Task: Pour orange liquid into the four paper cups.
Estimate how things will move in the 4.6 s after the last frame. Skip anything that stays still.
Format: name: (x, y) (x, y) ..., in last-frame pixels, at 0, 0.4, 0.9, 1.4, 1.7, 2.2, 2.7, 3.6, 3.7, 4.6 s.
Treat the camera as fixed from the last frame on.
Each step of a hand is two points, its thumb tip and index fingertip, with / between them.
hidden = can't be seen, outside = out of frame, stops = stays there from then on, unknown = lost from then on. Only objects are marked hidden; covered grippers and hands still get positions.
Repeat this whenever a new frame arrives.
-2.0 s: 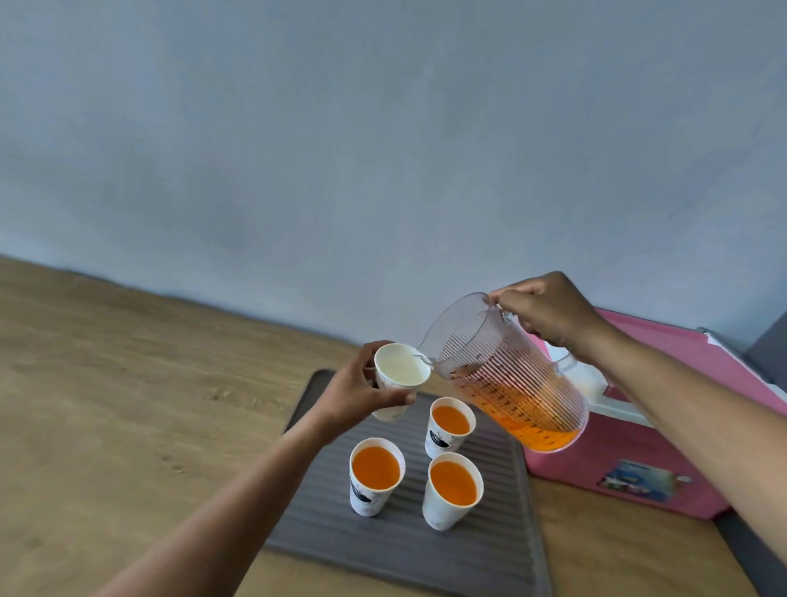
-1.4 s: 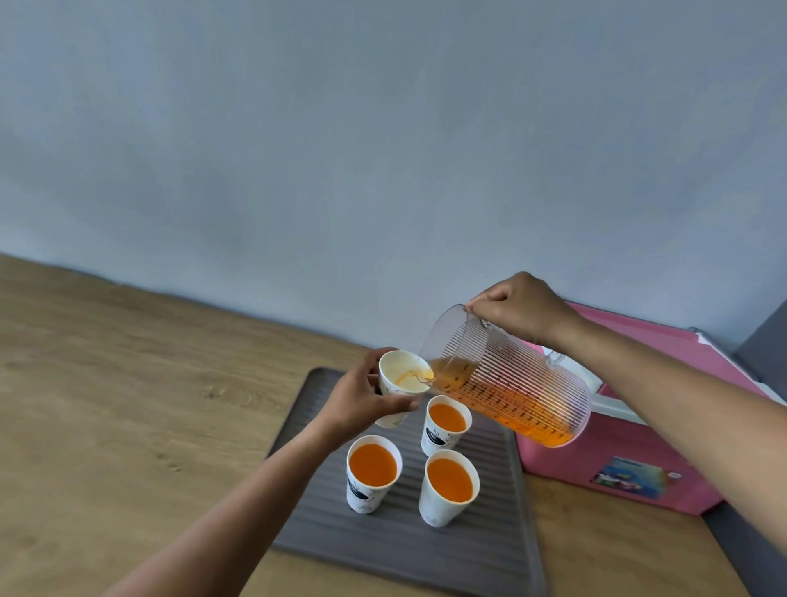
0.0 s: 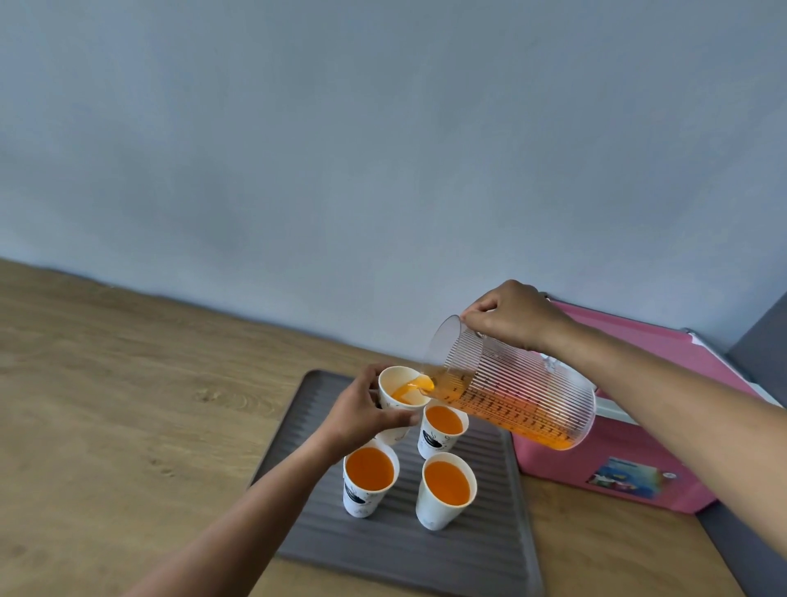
clear measuring pitcher: (510, 384) (510, 382) (512, 384) (513, 383) (515, 386) (515, 387) (501, 402) (504, 423) (505, 425) (578, 477)
white paper cup: (400, 400) (401, 402) (401, 403) (403, 404) (404, 403) (405, 400) (399, 387) (376, 411) stops
left hand: (420, 415)/(396, 368) (419, 417)/(398, 369) (421, 418)/(398, 370) (422, 418)/(399, 371) (423, 417)/(400, 372) (423, 414)/(400, 369) (414, 399)/(394, 357) (387, 431)/(375, 390) (383, 436)/(375, 390) (590, 476)/(574, 416)
right hand: (470, 317)/(478, 326) (470, 317)/(477, 325) (469, 316)/(476, 326) (471, 317)/(478, 325) (471, 319)/(478, 327) (474, 321)/(482, 331) (499, 326)/(497, 342) (529, 348)/(514, 347) (531, 348)/(517, 347) (652, 415)/(636, 418)

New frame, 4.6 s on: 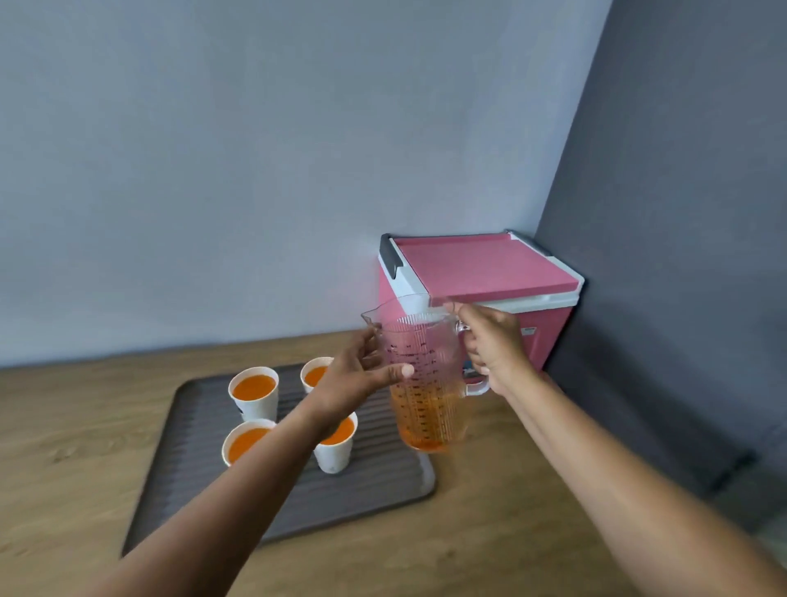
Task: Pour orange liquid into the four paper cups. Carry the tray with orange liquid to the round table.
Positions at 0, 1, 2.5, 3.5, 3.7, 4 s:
clear measuring pitcher: (423, 375) (509, 404) stops
white paper cup: (336, 443) (336, 443) (334, 436) (320, 430) stops
left hand: (415, 369)/(398, 329) (513, 411)/(496, 353) (268, 500)/(221, 430) (277, 466)/(247, 434) stops
right hand: (455, 305)/(447, 312) (558, 376)/(547, 360) (309, 481)/(352, 422) (305, 462)/(324, 425) stops

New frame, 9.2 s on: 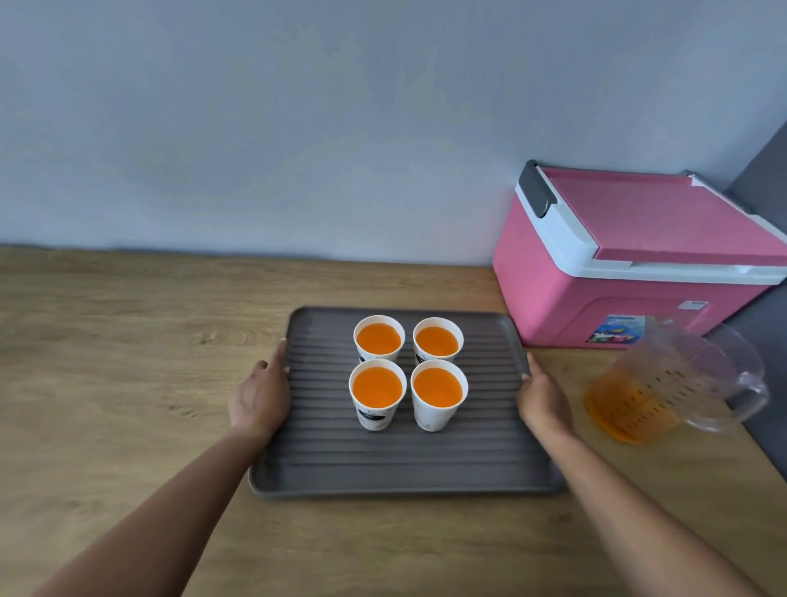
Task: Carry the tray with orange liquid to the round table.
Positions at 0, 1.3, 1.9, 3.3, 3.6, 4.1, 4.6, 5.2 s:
white paper cup: (379, 341) outside outside hidden hidden hidden hidden hidden
white paper cup: (438, 342) outside outside hidden hidden hidden hidden hidden
white paper cup: (378, 395) outside outside hidden hidden hidden hidden hidden
white paper cup: (437, 395) outside outside hidden hidden hidden hidden hidden
gray ribbed tray: (405, 399) outside outside hidden hidden hidden hidden hidden
left hand: (283, 365)/(282, 337) outside/(384, 542) outside unknown
right hand: (527, 375)/(529, 350) outside unknown

